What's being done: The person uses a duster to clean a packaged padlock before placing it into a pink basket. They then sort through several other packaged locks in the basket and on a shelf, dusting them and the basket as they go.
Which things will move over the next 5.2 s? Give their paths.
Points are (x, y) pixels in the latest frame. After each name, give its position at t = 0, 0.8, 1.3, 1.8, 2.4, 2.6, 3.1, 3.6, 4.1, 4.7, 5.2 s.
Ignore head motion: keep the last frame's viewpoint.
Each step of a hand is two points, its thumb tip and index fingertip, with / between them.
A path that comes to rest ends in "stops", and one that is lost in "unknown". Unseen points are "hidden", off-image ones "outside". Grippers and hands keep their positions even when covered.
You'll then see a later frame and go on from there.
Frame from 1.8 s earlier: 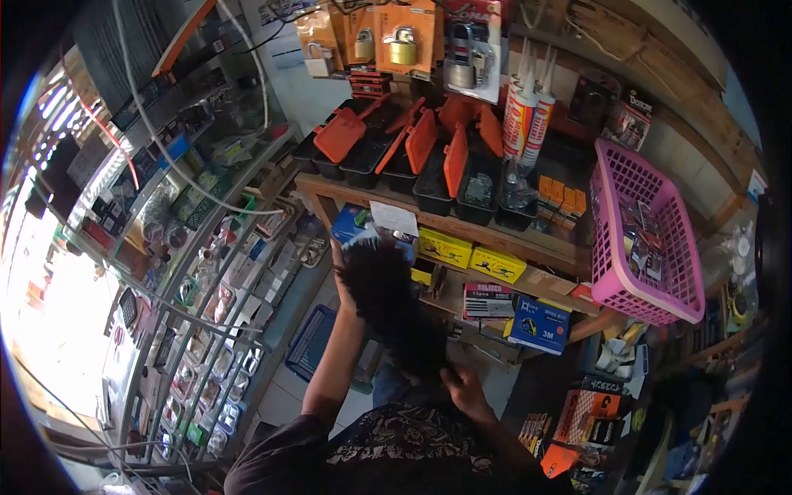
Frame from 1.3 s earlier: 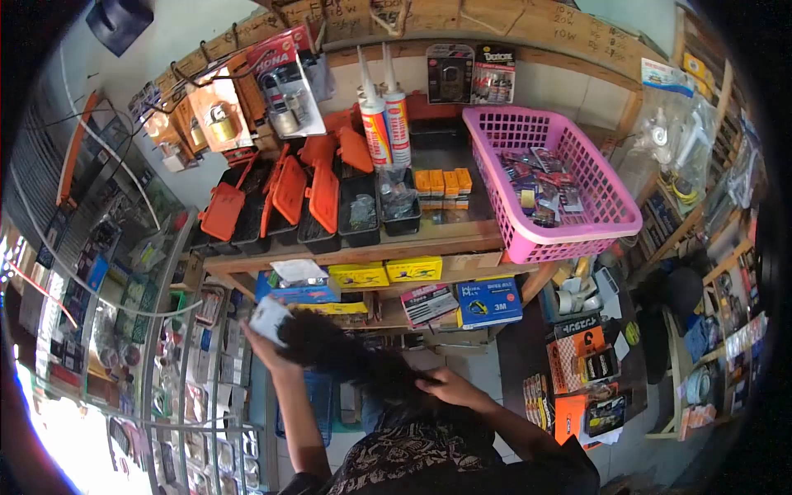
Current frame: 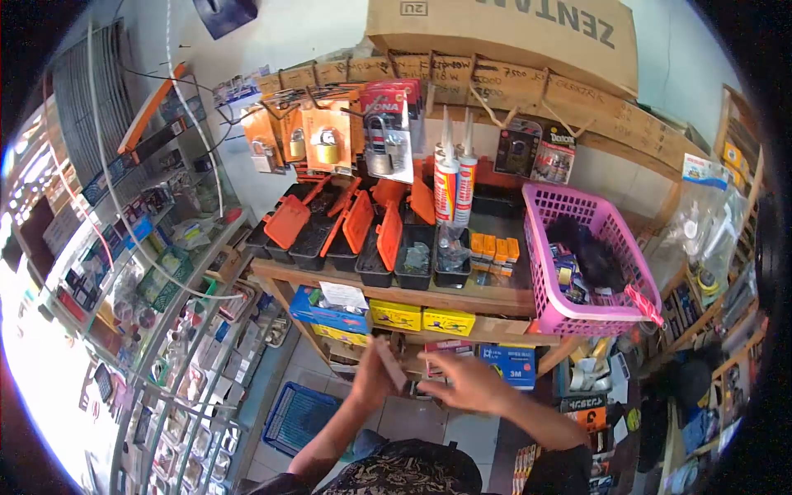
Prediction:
black feather duster: (596, 262) (596, 262) (596, 262) (596, 262) (596, 262) (596, 262) (601, 261) (666, 298) (675, 340) (671, 320) (506, 330)
padlock in red and white pack: (390, 363) (363, 160) (358, 147) (402, 131) (393, 137) (385, 138) stops
padlock in red and white pack: hidden hidden hidden hidden hidden hidden hidden (539, 252) (549, 239) (565, 196) (416, 357)
left hand: (368, 339)/(391, 340) (330, 163)/(352, 158) (326, 147)/(348, 152) (370, 165)/(364, 144) (394, 181)/(372, 148) (393, 205)/(367, 163) (572, 240)/(571, 225) (549, 247)/(567, 254) (553, 230)/(556, 224) (552, 175)/(553, 177) (394, 327)/(421, 328)
right hand: (426, 386)/(427, 356) (359, 194)/(366, 185) (347, 159)/(349, 164) (405, 143)/(405, 143) (414, 158)/(437, 139) (490, 231)/(499, 207) (626, 295)/(630, 277) (666, 370)/(679, 357) (655, 418)/(669, 410) (637, 410)/(650, 401) (519, 409)/(520, 414)

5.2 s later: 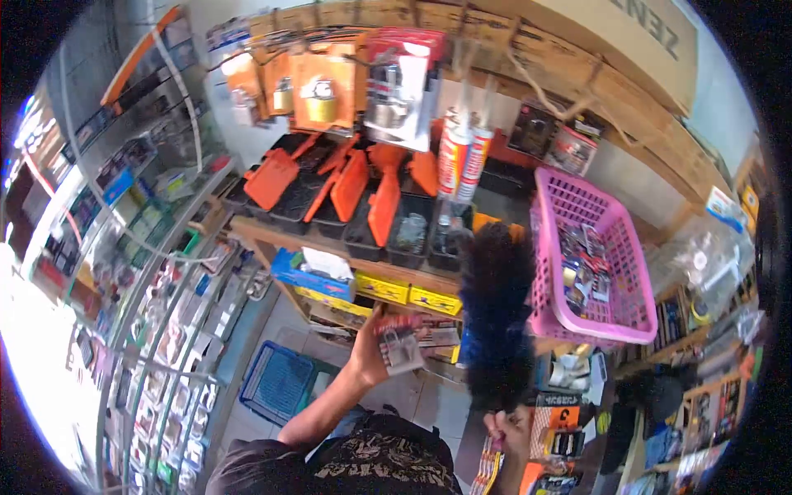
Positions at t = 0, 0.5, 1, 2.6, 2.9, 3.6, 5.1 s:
black feather duster: (497, 324) (419, 315) (349, 327) (299, 310) (286, 354) (278, 340) (301, 351)
padlock in red and white pack: (400, 345) (337, 351) hidden (283, 346) hidden hidden hidden
left hand: (379, 309)/(408, 313) (306, 331)/(336, 323) (290, 310)/(318, 299) (254, 320)/(283, 305) (235, 319)/(253, 298) (249, 321)/(275, 307) (234, 321)/(255, 297)
right hand: (499, 412)/(499, 415) (447, 395)/(454, 409) (406, 382)/(414, 391) (357, 375)/(361, 380) (343, 404)/(344, 405) (352, 385)/(349, 382) (365, 396)/(370, 400)

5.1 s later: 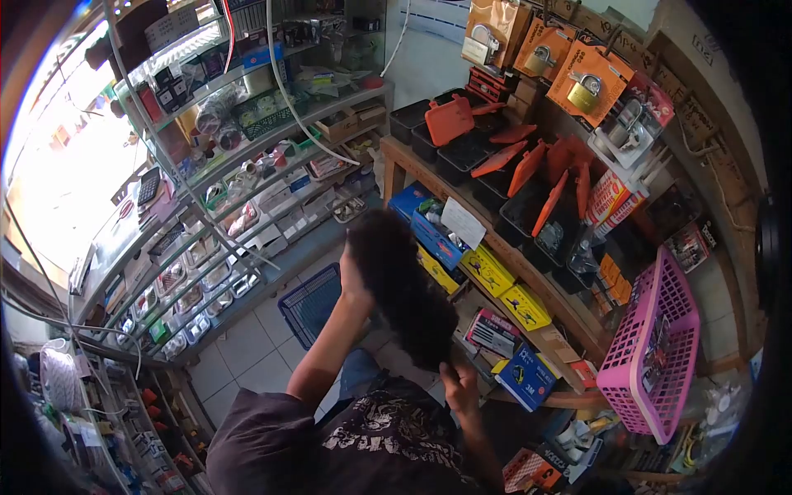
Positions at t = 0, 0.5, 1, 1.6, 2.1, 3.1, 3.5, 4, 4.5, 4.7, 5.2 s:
black feather duster: (405, 292) (427, 298) (423, 305) (406, 296) (427, 290) (431, 304) (424, 306) (409, 307) (429, 291) (417, 295) (418, 300)
padlock in red and white pack: hidden (369, 238) (369, 237) (377, 256) (383, 272) (391, 269) (393, 285) hidden hidden hidden hidden
left hand: (355, 230)/(388, 218) (341, 222)/(376, 207) (348, 224)/(387, 213) (372, 232)/(403, 224) (371, 243)/(402, 242) (363, 243)/(408, 239) (376, 243)/(414, 239) (378, 246)/(415, 244) (386, 254)/(425, 258) (388, 255)/(426, 258) (370, 239)/(409, 235)
right hand: (443, 363)/(440, 369) (450, 374)/(451, 386) (451, 377)/(451, 385) (450, 367)/(452, 374) (459, 363)/(462, 376) (465, 373)/(469, 385) (457, 373)/(456, 381) (454, 369)/(461, 384) (454, 359)/(453, 369) (452, 357)/(449, 363) (453, 366)/(458, 379)

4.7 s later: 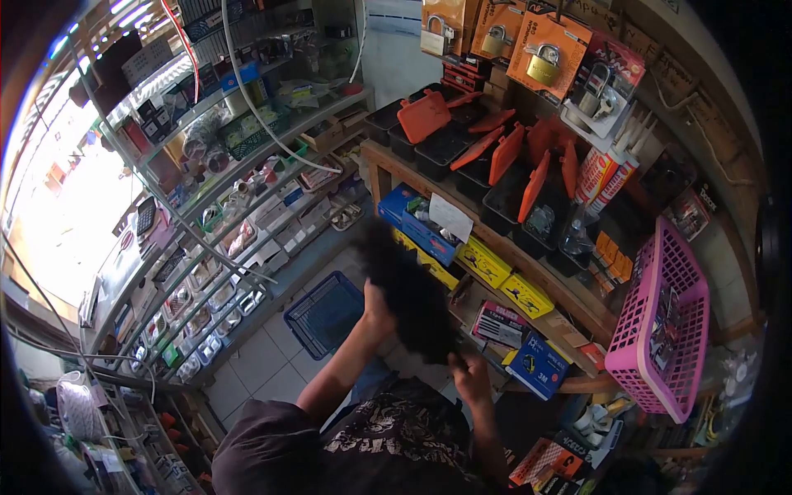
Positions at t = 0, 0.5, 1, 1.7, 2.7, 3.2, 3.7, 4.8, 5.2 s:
black feather duster: (407, 295) (410, 299) (467, 327) (683, 324) (695, 372) (695, 372) (695, 372) (699, 333) (712, 402)
padlock in red and white pack: hidden hidden (387, 265) (457, 293) (603, 102) (593, 80) (615, 109) (601, 94) (601, 94)
left hand: (376, 258)/(414, 257) (355, 244)/(395, 236) (357, 241)/(386, 235) (443, 262)/(462, 265) (604, 147)/(572, 61) (601, 110)/(562, 40) (611, 139)/(604, 67) (676, 301)/(681, 290) (685, 302)/(681, 289)
right hand: (451, 354)/(450, 360) (454, 362)/(461, 376) (506, 380)/(508, 395) (684, 361)/(697, 354) (600, 168)/(592, 151) (606, 123)/(589, 104) (624, 135)/(613, 122) (684, 391)/(694, 379) (662, 478)/(672, 475)

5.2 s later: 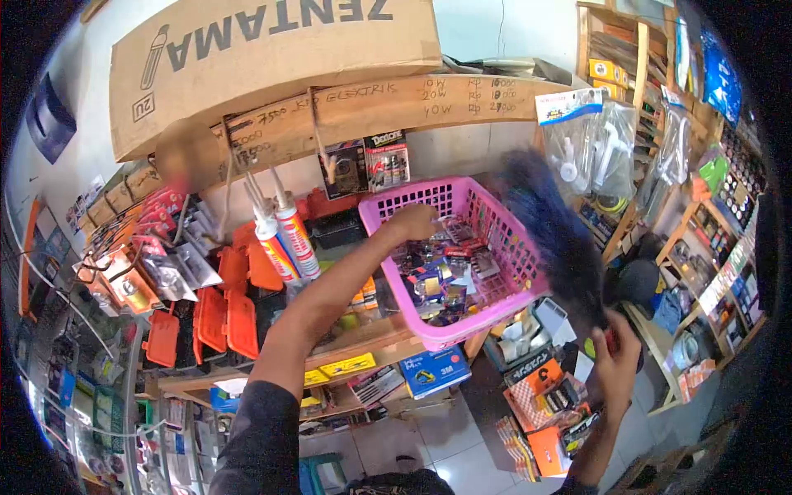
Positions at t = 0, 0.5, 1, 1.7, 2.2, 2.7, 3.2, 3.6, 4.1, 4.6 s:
black feather duster: (559, 241) (588, 334) (576, 330) (544, 324) (569, 345) (528, 332) (318, 409) (223, 482) outside (176, 473)
padlock in red and white pack: (455, 230) (460, 230) (464, 222) (425, 232) (419, 217) (311, 355) (312, 475) (263, 479) (209, 477) (181, 487)
left hand: (443, 227)/(433, 221) (456, 233)/(442, 222) (462, 215)/(450, 213) (425, 230)/(415, 225) (412, 205)/(410, 201) (284, 311)/(313, 337) (279, 456)/(311, 454) (249, 479)/(262, 469) (197, 489)/(202, 471) (169, 485)/(168, 470)
right hand: (595, 334)/(605, 315) (588, 420)/(597, 407) (574, 419)/(586, 406) (541, 429)/(555, 414) (548, 440)/(562, 426) (517, 430)/(532, 415) (364, 479)/(373, 483) outside outside outside

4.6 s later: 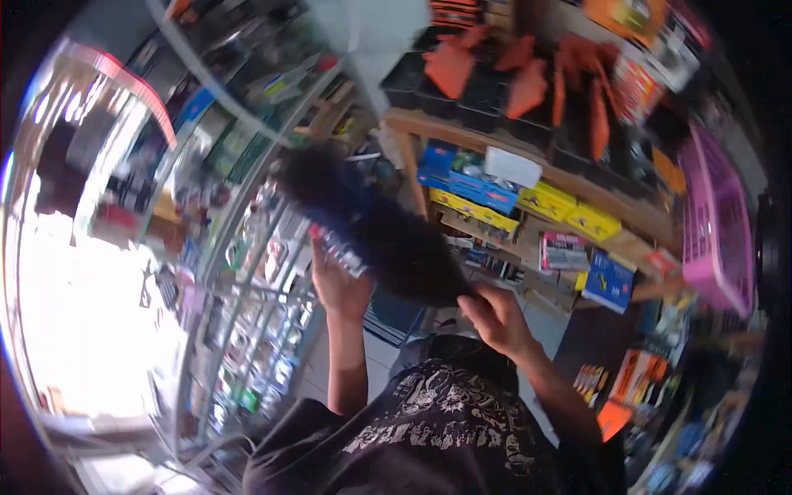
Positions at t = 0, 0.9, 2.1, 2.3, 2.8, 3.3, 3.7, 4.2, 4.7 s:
black feather duster: (377, 233) (350, 253) (360, 247) (355, 237) (369, 221) (339, 234) (326, 283) (334, 263) (355, 240)
padlock in red and white pack: (340, 251) hidden (274, 257) (274, 264) (284, 249) hidden hidden hidden hidden
left hand: (318, 242)/(335, 221) (311, 282)/(322, 262) (255, 259)/(270, 233) (256, 260)/(266, 230) (262, 250)/(276, 222) (294, 258)/(309, 230) (273, 280)/(278, 242) (275, 275)/(295, 237) (304, 266)/(316, 251)
right hand: (460, 305)/(463, 307) (442, 294)/(449, 296) (446, 285)/(464, 293) (440, 288)/(458, 292) (448, 289)/(464, 293) (420, 296)/(434, 305) (412, 326)/(424, 334) (426, 315)/(438, 325) (441, 293)/(462, 311)

